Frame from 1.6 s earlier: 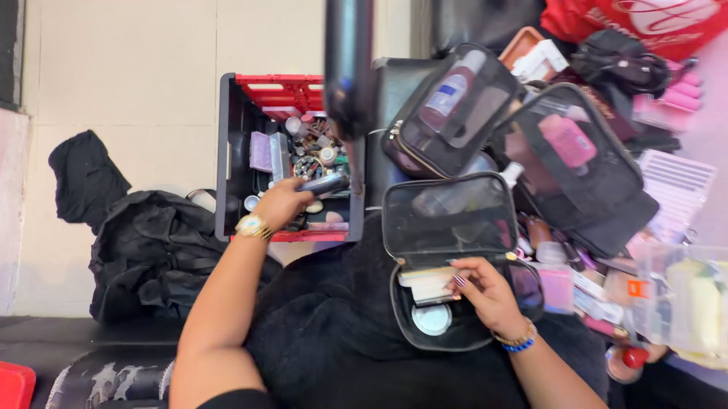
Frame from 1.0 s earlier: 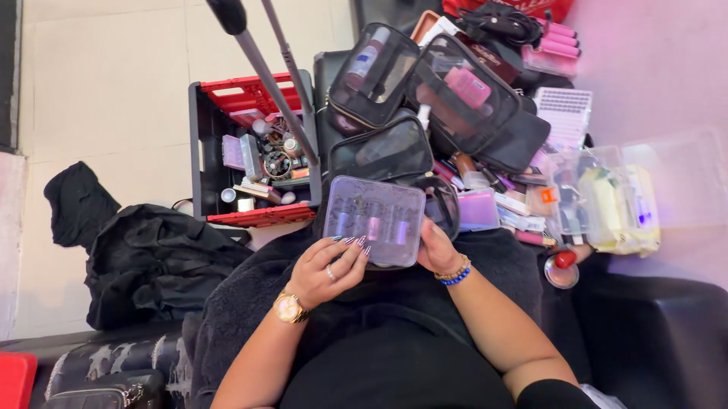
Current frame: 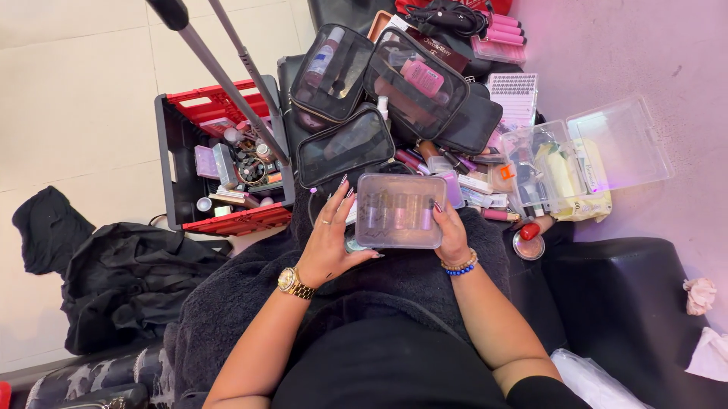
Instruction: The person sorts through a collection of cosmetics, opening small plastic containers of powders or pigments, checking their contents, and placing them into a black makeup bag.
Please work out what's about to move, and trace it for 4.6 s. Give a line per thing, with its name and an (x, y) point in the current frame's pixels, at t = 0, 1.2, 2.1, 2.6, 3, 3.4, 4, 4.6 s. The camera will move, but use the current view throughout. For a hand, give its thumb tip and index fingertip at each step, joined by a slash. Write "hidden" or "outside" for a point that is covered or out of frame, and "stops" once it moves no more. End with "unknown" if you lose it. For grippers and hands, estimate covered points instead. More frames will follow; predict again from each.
black plastic pigment case: (400, 212) (392, 214) (403, 186) (409, 191) (408, 196) (411, 200) (404, 213) (403, 215)
translucent case lid: (400, 210) (395, 211) (407, 183) (414, 187) (413, 192) (415, 196) (412, 209) (409, 210)
pink pigment vial: (400, 214) (391, 215) (404, 189) (410, 195) (408, 197) (409, 200) (394, 217) (399, 219)
left hand: (373, 255)/(351, 194) (378, 255)/(346, 180) (387, 226)/(355, 148) (388, 232)/(356, 156) (390, 237)/(361, 153) (391, 246)/(397, 191) (390, 259)/(394, 189) (393, 266)/(400, 194)
right hand: (435, 207)/(424, 186) (411, 256)/(425, 178) (422, 224)/(413, 176) (422, 231)/(428, 156) (417, 237)/(421, 163) (422, 238)/(447, 156) (409, 252)/(423, 167) (413, 256)/(424, 170)

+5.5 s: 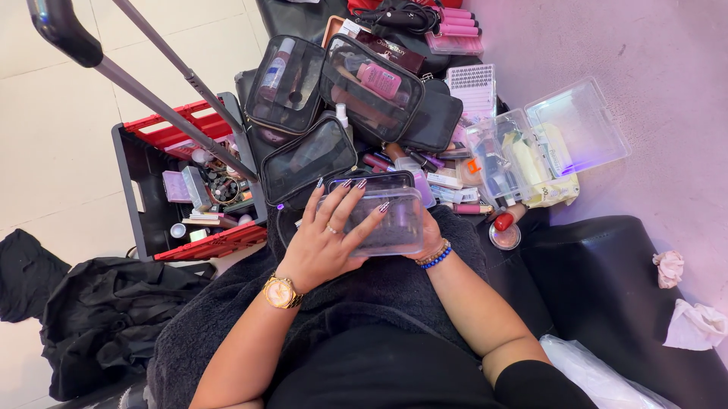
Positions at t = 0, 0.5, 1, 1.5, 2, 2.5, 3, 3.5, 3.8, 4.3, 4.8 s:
black plastic pigment case: (375, 199) (376, 208) (368, 215) stops
translucent case lid: (375, 222) (287, 199) (339, 168) stops
pink pigment vial: (374, 215) (376, 209) (369, 217) (369, 217) (366, 221) (358, 214) (366, 215) stops
left hand: (364, 257)/(383, 210) (248, 216)/(290, 177) (311, 205)/(303, 174) (375, 237)/(367, 191) (371, 238)/(366, 207) (359, 233)/(357, 198) (362, 225)/(362, 200) (365, 216)/(368, 196) (363, 239)/(354, 190) (357, 241)/(353, 205) (356, 240)/(351, 200)
right hand: (419, 198)/(378, 186) (414, 197)/(383, 189) (405, 202)/(374, 198) (406, 205)/(376, 200) stops

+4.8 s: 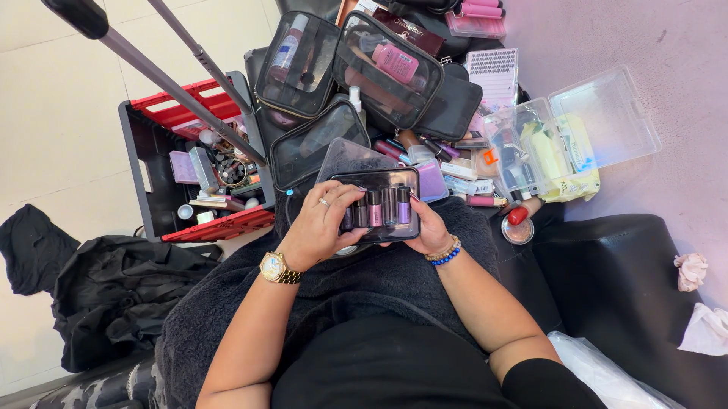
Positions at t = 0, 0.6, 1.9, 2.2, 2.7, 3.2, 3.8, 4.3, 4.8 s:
dark pigment vial: (362, 211) hidden (357, 215) (357, 214) hidden hidden (356, 222) (343, 213) (351, 217)
left hand: (363, 232)/(360, 191) (366, 228)/(367, 197) (357, 236)/(355, 195) (357, 233)/(352, 193) (363, 240)/(359, 187) (363, 241)/(358, 194) (359, 247)/(353, 201) (350, 232)/(333, 191) (359, 235)/(351, 189)

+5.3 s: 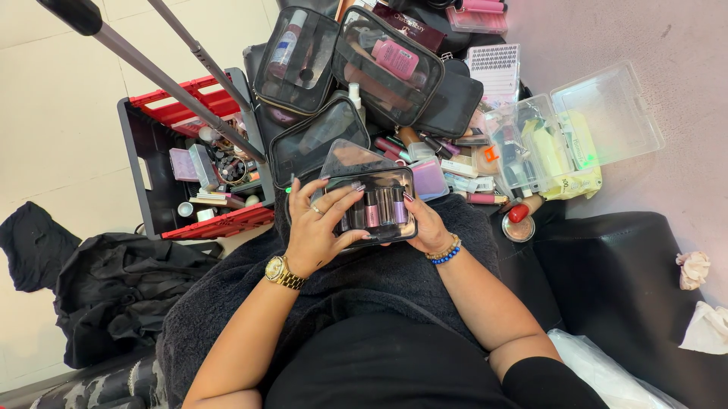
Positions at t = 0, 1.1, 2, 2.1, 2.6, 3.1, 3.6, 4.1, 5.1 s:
left hand: (367, 238)/(359, 195) (352, 236)/(341, 196) (351, 238)/(343, 194) (351, 237)/(345, 194) (346, 247)/(334, 199) (343, 233)/(332, 186) (349, 234)/(343, 188) (349, 236)/(353, 198) (349, 236)/(347, 191)

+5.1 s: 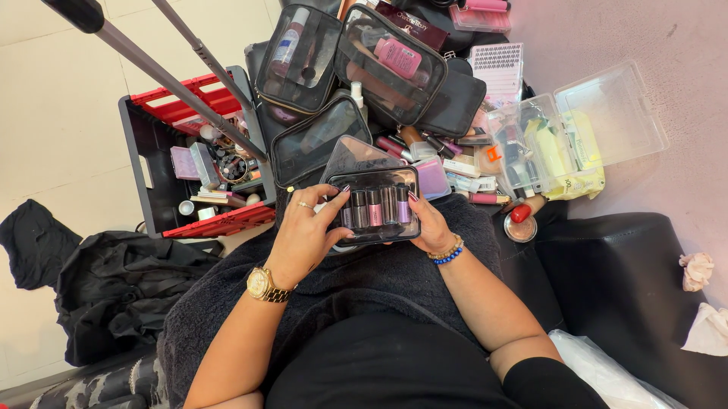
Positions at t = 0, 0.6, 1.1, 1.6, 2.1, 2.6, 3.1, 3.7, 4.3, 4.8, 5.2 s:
black plastic pigment case: (374, 206) (373, 209) (360, 230) (352, 231) (339, 215) (327, 209) (324, 206) (325, 207) (319, 208) stops
pink pigment vial: (375, 209) (374, 211) (361, 231) (351, 230) (341, 214) (330, 209) (326, 206) (326, 207) (320, 208) stops
dark pigment vial: (362, 210) (359, 212) (348, 238) (337, 235) (328, 220) (318, 216) (315, 213) (315, 214) (309, 215) stops
blue-violet pigment vial: (347, 212) (344, 216) (335, 245) (325, 241) (316, 228) (306, 226) (305, 221) (305, 222) (299, 222) stops
large black mesh makeup bag: (390, 64) (390, 64) (390, 64) (390, 64) (393, 69) (372, 85) (375, 90) (381, 91) (382, 95) (384, 89) (388, 95)
pink bottle: (397, 57) (397, 57) (397, 57) (397, 57) (397, 57) (397, 57) (397, 57) (397, 57) (397, 57) (436, 38) (459, 43)
long pale pink box: hidden hidden hidden hidden (385, 89) (385, 89) (385, 89) (385, 89) (387, 86) (411, 62) (406, 73)
beige foundation bottle with black cap: hidden hidden hidden hidden hidden (388, 112) (388, 112) (389, 109) (389, 107) (402, 84) (399, 105)
left hand: (348, 236)/(347, 191) (342, 218)/(307, 166) (334, 236)/(332, 205) (325, 228)/(322, 202) (313, 215)/(305, 194) (302, 213)/(292, 193) (299, 209)/(291, 192) (298, 208)/(291, 191) (292, 208)/(284, 191) stops
right hand: (411, 195)/(389, 181) (411, 199)/(389, 183) (395, 208)/(375, 193) (385, 215)/(390, 171) (444, 85)/(471, 53) (381, 175)/(366, 146) (394, 178)/(377, 158) (372, 130)/(373, 108) (361, 139)/(368, 124) (362, 135)/(370, 121) (369, 141)/(376, 125)

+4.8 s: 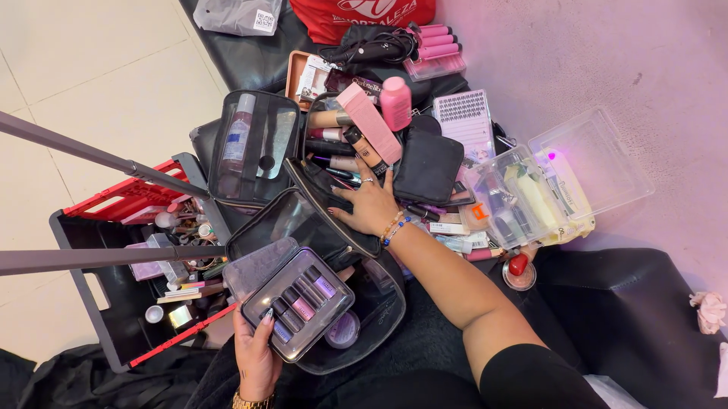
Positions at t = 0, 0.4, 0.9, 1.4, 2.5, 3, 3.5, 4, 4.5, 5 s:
black plastic pigment case: (298, 304) (298, 307) (299, 307) (300, 305) (306, 300) (321, 308) (323, 323) (331, 333) (322, 338) (331, 341)
pink pigment vial: (299, 304) (301, 306) (301, 305) (303, 304) (307, 301) (322, 308) (325, 322) (334, 333) (331, 338) (333, 341)
dark pigment vial: (288, 315) (289, 317) (290, 317) (291, 315) (296, 312) (311, 316) (314, 329) (322, 338) (320, 342) (321, 344)
blue-violet pigment vial: (279, 327) (280, 330) (281, 330) (282, 327) (287, 323) (301, 327) (303, 338) (311, 346) (309, 350) (311, 352)
large black mesh makeup bag: (347, 159) (353, 165) (350, 163) (349, 161) (346, 157) (330, 155) stops
black mesh pouch with toner bottle: (256, 149) (256, 149) (256, 149) (256, 149) (256, 149) (241, 149) (247, 154) (236, 153) (245, 147) (238, 152)
pink bottle: (396, 103) (417, 99) stops
beige foundation bottle with black cap: (365, 151) (366, 172) (366, 176) (358, 171) hidden hidden hidden hidden hidden hidden
left hand: (268, 318)/(254, 293) (270, 319)/(255, 294) (271, 319)/(256, 295) (271, 317)/(257, 293) (277, 312)/(265, 289) (296, 313)/(284, 289) (299, 323)/(291, 298) (305, 331)/(303, 305) (304, 334)/(301, 305) (308, 337)/(303, 305)
right hand: (332, 213)/(336, 192) (341, 218)/(343, 193) (351, 227)/(351, 202) (352, 208)/(364, 193) (359, 179)/(358, 162) (242, 201)/(239, 197) (314, 218)/(298, 203) (248, 210)/(227, 188) (193, 212)/(199, 207) (273, 228)/(275, 223)

